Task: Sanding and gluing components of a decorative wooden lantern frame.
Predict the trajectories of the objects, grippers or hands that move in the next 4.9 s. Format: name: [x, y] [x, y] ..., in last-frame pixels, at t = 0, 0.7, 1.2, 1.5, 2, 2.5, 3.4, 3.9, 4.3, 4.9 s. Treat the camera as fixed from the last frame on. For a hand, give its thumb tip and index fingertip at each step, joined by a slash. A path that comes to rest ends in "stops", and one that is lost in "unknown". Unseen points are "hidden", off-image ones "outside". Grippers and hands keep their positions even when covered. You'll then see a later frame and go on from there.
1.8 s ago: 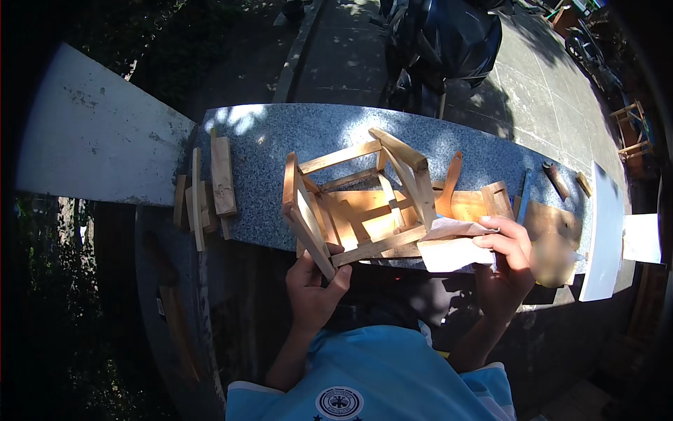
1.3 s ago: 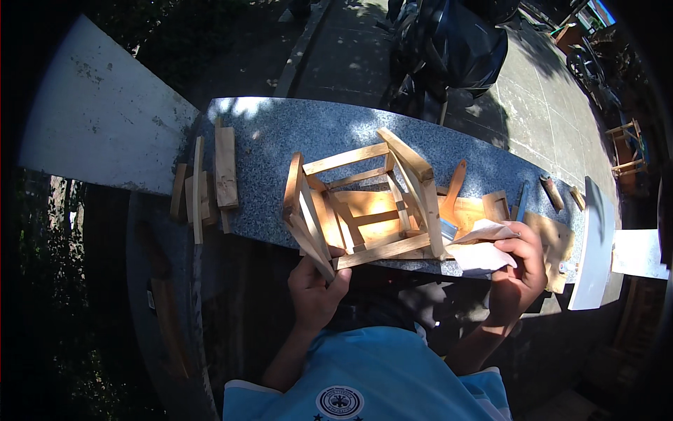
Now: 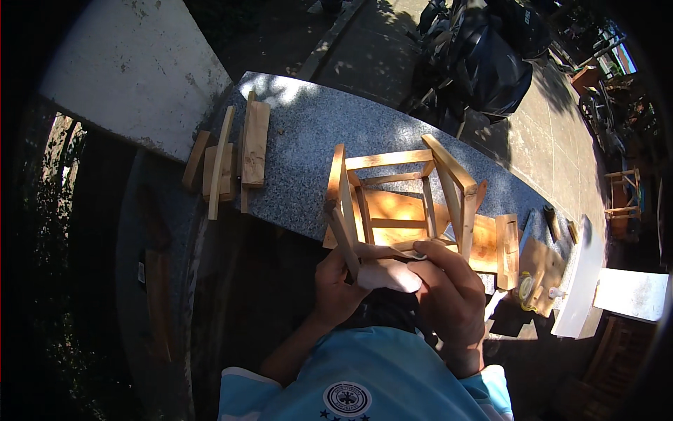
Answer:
wooden lantern frame: [397, 205] [399, 205] [400, 205] [401, 207] [400, 206] [400, 204] [399, 203] [403, 204] [410, 212] [379, 198]
folded sandpaper sheet: [389, 267] [384, 269] [384, 271] [386, 272] [388, 272] [391, 270] [392, 272] [410, 271] [491, 269] [482, 253]
left hand: [387, 278]/[375, 250] [377, 270]/[373, 247] [377, 271]/[371, 245] [382, 275]/[370, 246] [383, 271]/[366, 240] [382, 269]/[371, 242] [377, 270]/[366, 239] [380, 267]/[371, 242] [375, 263]/[370, 247] [343, 251]/[335, 220]
right hand: [417, 284]/[418, 261] [416, 286]/[412, 262] [415, 287]/[413, 263] [420, 286]/[418, 262] [423, 283]/[417, 263] [426, 278]/[419, 258] [421, 277]/[417, 260] [435, 275]/[434, 263] [499, 276]/[506, 270] [476, 272]/[483, 266]

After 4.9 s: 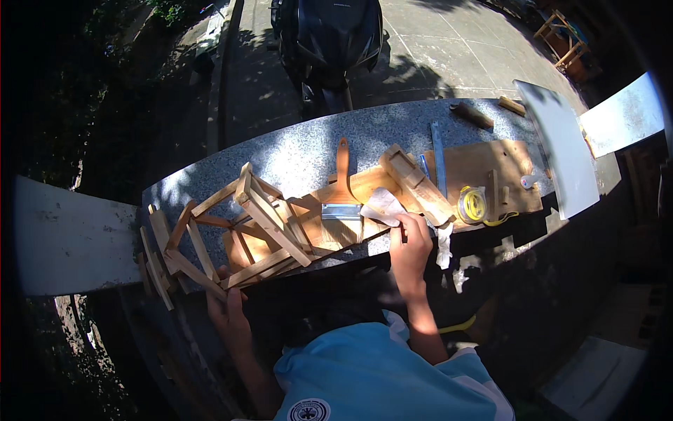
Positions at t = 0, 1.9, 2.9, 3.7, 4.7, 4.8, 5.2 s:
small white glue bottle: [529, 180] [322, 228] [231, 274] [219, 279] [220, 279] stops
left hand: [233, 289]/[220, 269] [248, 281]/[241, 272] stops
right hand: [399, 227]/[400, 217] [338, 227]/[342, 210] [238, 271]/[242, 258] [226, 280]/[231, 271] [221, 286]/[230, 271] [224, 286]/[233, 271] [229, 284]/[231, 270]

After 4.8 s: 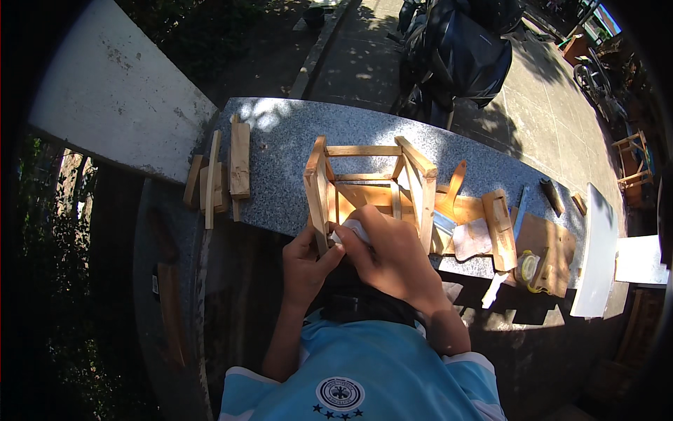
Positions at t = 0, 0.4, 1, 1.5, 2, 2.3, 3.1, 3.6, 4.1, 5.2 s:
small white glue bottle: [350, 232] [350, 230] [350, 230] [365, 224] [443, 160] hidden [421, 200] [349, 214] [340, 215] [386, 252]
right hand: [339, 239]/[355, 229] [341, 239]/[352, 227] [340, 235]/[356, 229] [355, 226]/[369, 217] [471, 180]/[442, 149] unknown

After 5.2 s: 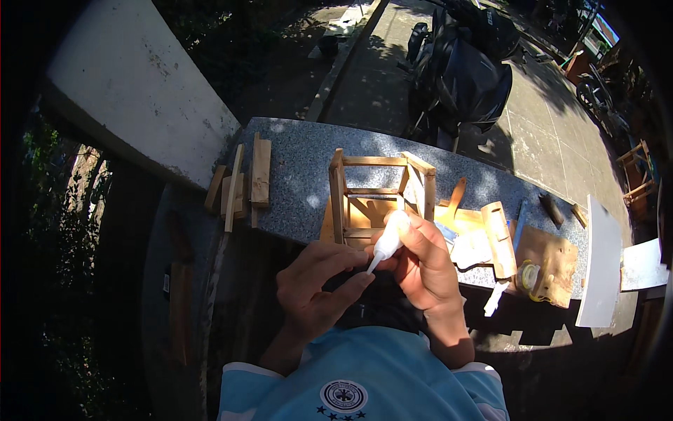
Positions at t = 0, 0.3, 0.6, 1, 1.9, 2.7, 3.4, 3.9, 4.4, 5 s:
small white glue bottle: [390, 238] [390, 242] [406, 246] [407, 256] [393, 250] [356, 209] [355, 212] [470, 231] [480, 260] [435, 232]
left hand: [371, 276]/[360, 254] [369, 280]/[360, 270] [361, 274]/[351, 271] [361, 266]/[351, 266] [348, 275]/[349, 270] [331, 219]/[325, 195] [346, 223]/[344, 199] [339, 245]/[308, 199] [411, 241]/[412, 223] [346, 221]/[347, 199]
right hand: [413, 222]/[384, 219] [407, 228]/[380, 225] [423, 236]/[409, 225] [426, 251]/[416, 241] [417, 238]/[394, 233] [349, 216]/[354, 200] [352, 216]/[359, 207] [479, 231]/[482, 222] [477, 272]/[484, 248] [428, 239]/[437, 240]

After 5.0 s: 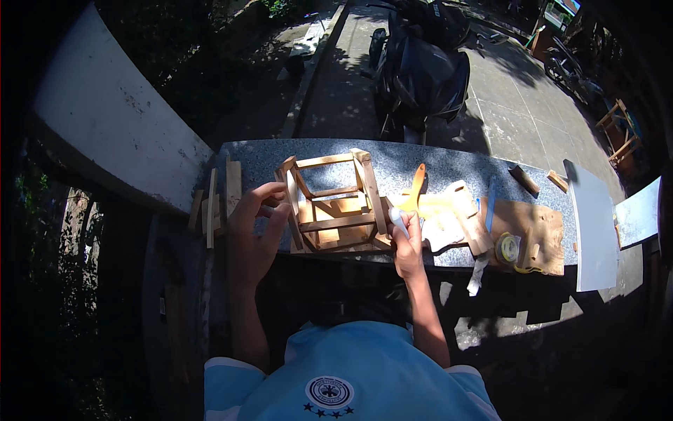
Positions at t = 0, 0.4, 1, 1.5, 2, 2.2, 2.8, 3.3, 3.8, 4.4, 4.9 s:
wooden lantern frame: [332, 202] [325, 175] [339, 167] [337, 172] [336, 174] [336, 173] [336, 174] [336, 174] [336, 175] [335, 195] [335, 198]
small white glue bottle: [397, 219] [382, 181] [387, 156] [387, 157] [388, 161] [388, 161] [387, 160] [389, 163] [389, 164] [393, 206] [398, 221]
left hand: [294, 214]/[294, 195] [270, 158]/[283, 151] [284, 136]/[293, 134] [340, 139]/[345, 122] [365, 153]/[364, 143] [366, 155]/[365, 143] [365, 155]/[363, 145] [363, 157]/[364, 144] [362, 160]/[363, 148] [290, 242]/[273, 229] [353, 247]/[351, 223]
right hand: [392, 227]/[400, 227] [373, 185]/[381, 189] [382, 158]/[385, 163] stops

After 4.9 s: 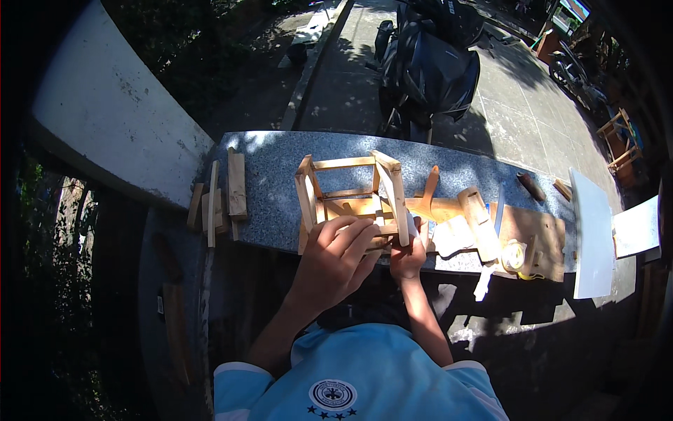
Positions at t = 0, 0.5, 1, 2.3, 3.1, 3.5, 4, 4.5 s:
wooden lantern frame: [350, 200] [350, 200] [349, 201] [351, 197] [355, 208] [352, 204] [282, 152] [278, 135]
small white glue bottle: [411, 224] [411, 226] [409, 227] [503, 264] [548, 254] stops
left hand: [370, 254]/[371, 231] [389, 237]/[389, 224] [391, 242]/[391, 226] [389, 241]/[386, 223] [373, 305]/[373, 295] [335, 247]/[321, 228] [277, 188]/[274, 182] [270, 168]/[266, 163]
right hand: [412, 235]/[414, 224] [410, 236]/[410, 227] [405, 233]/[406, 224] [499, 269]/[507, 261] [553, 256]/[558, 255] [390, 244]/[389, 239] [337, 190]/[331, 178] [310, 163]/[311, 149]

